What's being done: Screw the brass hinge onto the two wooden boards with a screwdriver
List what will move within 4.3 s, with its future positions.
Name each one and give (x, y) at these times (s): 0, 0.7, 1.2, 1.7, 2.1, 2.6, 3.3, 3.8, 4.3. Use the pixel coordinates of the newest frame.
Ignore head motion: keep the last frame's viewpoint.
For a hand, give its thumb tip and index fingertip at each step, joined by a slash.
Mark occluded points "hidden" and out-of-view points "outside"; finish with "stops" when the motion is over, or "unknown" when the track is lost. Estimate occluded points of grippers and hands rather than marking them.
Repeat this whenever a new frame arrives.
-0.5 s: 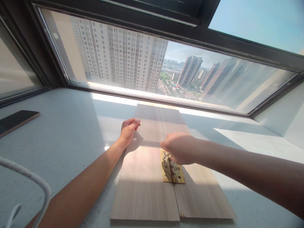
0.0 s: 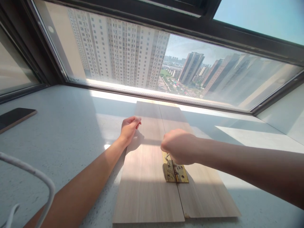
right hand: (179, 157)/(176, 157) (177, 158)/(173, 158) (178, 151)/(180, 160) (175, 158)/(170, 154) (181, 157)/(178, 161) (171, 160)/(166, 155) (170, 162)/(164, 156) unknown

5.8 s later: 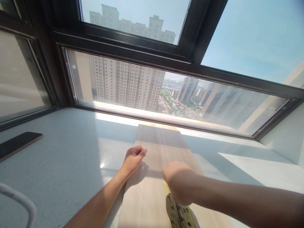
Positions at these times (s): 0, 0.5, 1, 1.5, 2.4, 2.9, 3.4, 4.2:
small screwdriver with dark handle: hidden (171, 198) hidden hidden (173, 192) hidden hidden (175, 184)
right hand: (184, 210)/(174, 198) (183, 196)/(182, 199) unknown

